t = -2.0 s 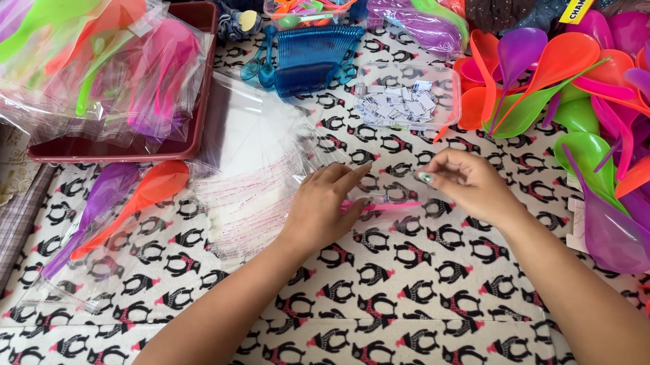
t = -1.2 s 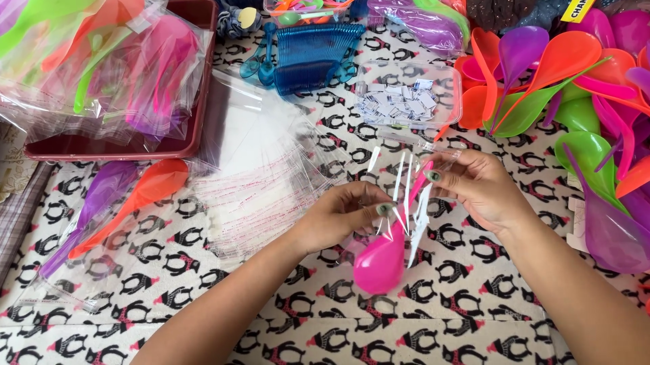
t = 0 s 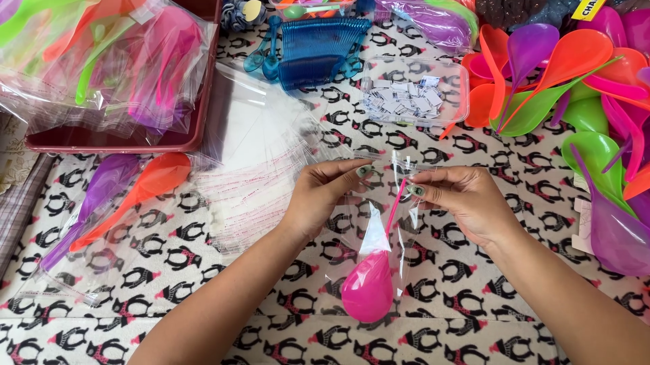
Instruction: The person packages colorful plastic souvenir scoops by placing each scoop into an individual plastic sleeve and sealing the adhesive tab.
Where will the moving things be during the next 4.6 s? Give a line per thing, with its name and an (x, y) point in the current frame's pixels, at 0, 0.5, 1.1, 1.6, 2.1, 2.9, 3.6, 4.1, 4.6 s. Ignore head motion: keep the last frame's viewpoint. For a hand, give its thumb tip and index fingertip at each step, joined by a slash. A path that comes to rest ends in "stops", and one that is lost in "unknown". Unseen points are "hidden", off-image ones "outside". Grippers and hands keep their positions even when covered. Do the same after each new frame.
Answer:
pink scoop in clear sleeve: (376, 254) (379, 250) (380, 256) (380, 254) (380, 260) (383, 276) (375, 280) (363, 202) (250, 156)
left hand: (358, 175)/(369, 164) (353, 174)/(362, 163) (354, 181)/(364, 169) (349, 177)/(359, 162) (350, 181)/(360, 176) (371, 206)/(361, 182) (373, 207)/(378, 203) (311, 134)/(315, 135) (130, 165)/(143, 159)
right hand: (425, 189)/(416, 180) (429, 182)/(420, 173) (434, 182)/(425, 173) (434, 180)/(426, 168) (436, 193)/(429, 183) (415, 205)/(417, 187) (409, 215)/(390, 190) (399, 248)/(384, 217) (323, 159)/(327, 129)

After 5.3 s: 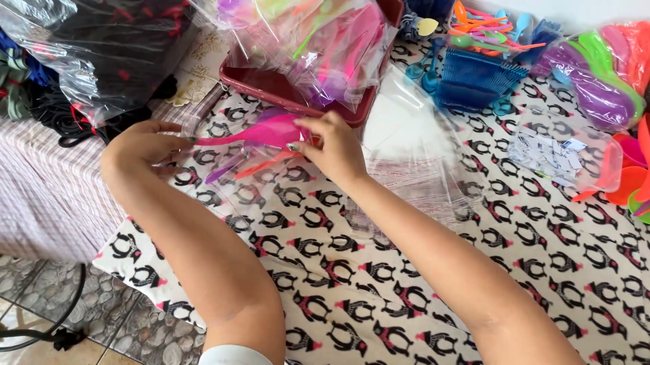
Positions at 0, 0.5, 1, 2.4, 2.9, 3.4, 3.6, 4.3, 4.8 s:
orange plastic scoop: outside outside outside outside outside outside outside (626, 232) (620, 237)
clear plastic sleeve: hidden hidden hidden (468, 244) (468, 234) (467, 219) (463, 217) stops
left hand: (189, 142)/(183, 130) (216, 81)/(185, 42) (366, 133)/(375, 126) (450, 247)/(469, 225) (466, 253)/(490, 229) (463, 241)/(480, 216) (459, 234)/(474, 214) stops
right hand: (296, 146)/(298, 121) (346, 154)/(344, 139) (368, 159)/(368, 144) (606, 196)/(615, 184) outside outside outside (604, 259)/(589, 242) (599, 266)/(582, 252)

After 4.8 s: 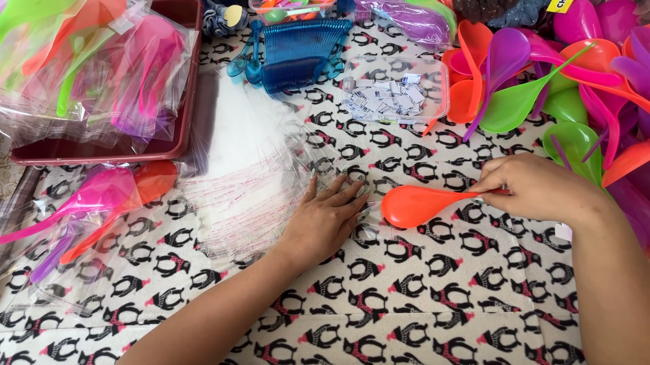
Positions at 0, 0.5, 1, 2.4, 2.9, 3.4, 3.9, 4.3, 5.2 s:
orange plastic scoop: (434, 202) (440, 190) (438, 192) (422, 198) (376, 211) (390, 191) (376, 204) (358, 199) (342, 204)
clear plastic sleeve: (353, 203) (355, 201) (356, 202) (358, 202) (357, 201) (362, 192) stops
left hand: (356, 219)/(366, 194) (356, 219)/(366, 193) (354, 221)/(365, 199) (357, 220)/(368, 194) (361, 222)/(373, 193) (345, 213)/(351, 175) stops
right hand: (484, 202)/(469, 193) (490, 194)/(480, 186) (489, 196)/(478, 188) (472, 202)/(462, 194) (429, 214)/(420, 204) (436, 200)/(430, 192) (441, 214)/(425, 194) (437, 203)/(427, 192) (422, 204)/(414, 196)

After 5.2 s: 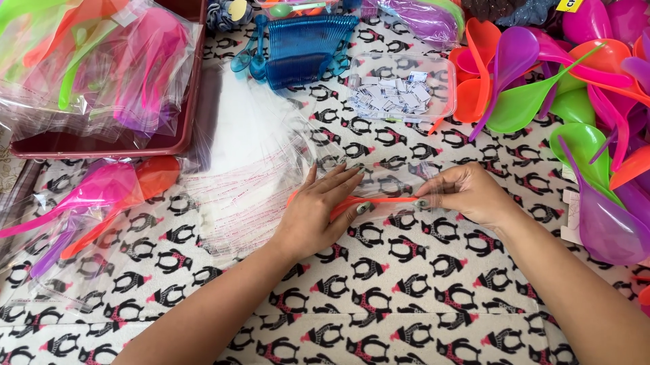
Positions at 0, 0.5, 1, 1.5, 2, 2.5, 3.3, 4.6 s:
small white paper label: hidden hidden hidden hidden hidden (419, 83) (450, 165) (403, 183)
left hand: (354, 210)/(359, 173) (347, 208)/(353, 170) (347, 207)/(355, 185) (345, 203)/(351, 179) (346, 204)/(353, 179) (347, 204)/(353, 181) (348, 203)/(354, 179) (355, 206)/(363, 179)
right hand: (427, 203)/(419, 194) (428, 198)/(417, 189) (418, 207)/(413, 199) (444, 186)/(437, 177) (433, 91)/(424, 83) (431, 88)/(421, 75) (467, 164)/(456, 152) (413, 181)/(431, 176)

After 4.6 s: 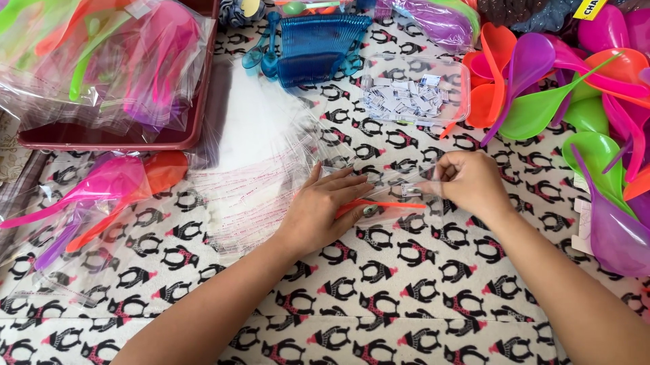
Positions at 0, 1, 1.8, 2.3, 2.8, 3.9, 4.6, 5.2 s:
orange plastic scoop: (353, 205) (356, 203) (359, 196) (365, 199) (383, 226) (395, 245) (397, 239) (397, 240)
clear plastic sleeve: (371, 198) (374, 196) (373, 184) (380, 179) (390, 200) (398, 212) stops
small white paper label: (410, 189) (401, 189) hidden hidden hidden hidden (387, 225) (385, 223)
left hand: (363, 211)/(371, 185) (363, 211)/(373, 187) (355, 193)/(362, 175) (369, 209)/(369, 169) (368, 204)/(376, 188) (367, 176)/(378, 160) (369, 156)/(374, 130) (369, 158)/(379, 139)
right hand: (421, 187)/(439, 183) (414, 199)/(433, 191) (461, 145)/(421, 181) (434, 180)/(429, 166) (453, 164)/(452, 127) (441, 164)/(438, 152) (455, 158)/(464, 129) (450, 159)/(447, 144)

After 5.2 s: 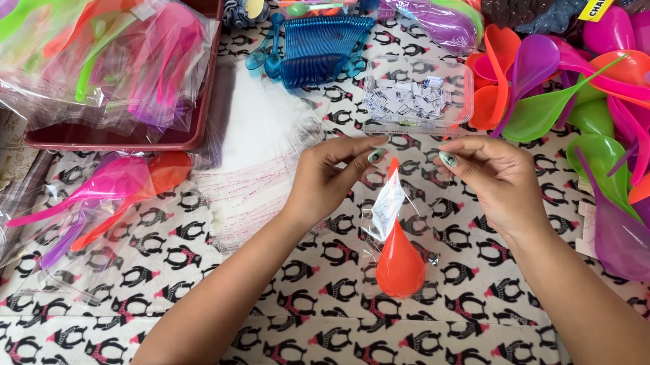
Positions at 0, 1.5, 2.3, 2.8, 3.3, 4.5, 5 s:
orange plastic scoop: (397, 241) (397, 244) (433, 268) (413, 217) (391, 178) (108, 186) (107, 183)
clear plastic sleeve: (401, 215) (400, 226) (426, 253) (402, 206) (377, 173) (94, 185) (95, 185)
left hand: (370, 160)/(380, 141) (368, 162)/(374, 152) (387, 200)/(393, 196) (362, 170)/(361, 174) (322, 151)/(311, 159) (35, 191)/(16, 207) (22, 148)/outside
right hand: (452, 161)/(448, 146) (450, 168)/(444, 158) (429, 178)/(420, 172) (431, 233)/(407, 205) (432, 190)/(426, 158) (142, 200)/(131, 164) (240, 182)/(230, 162)

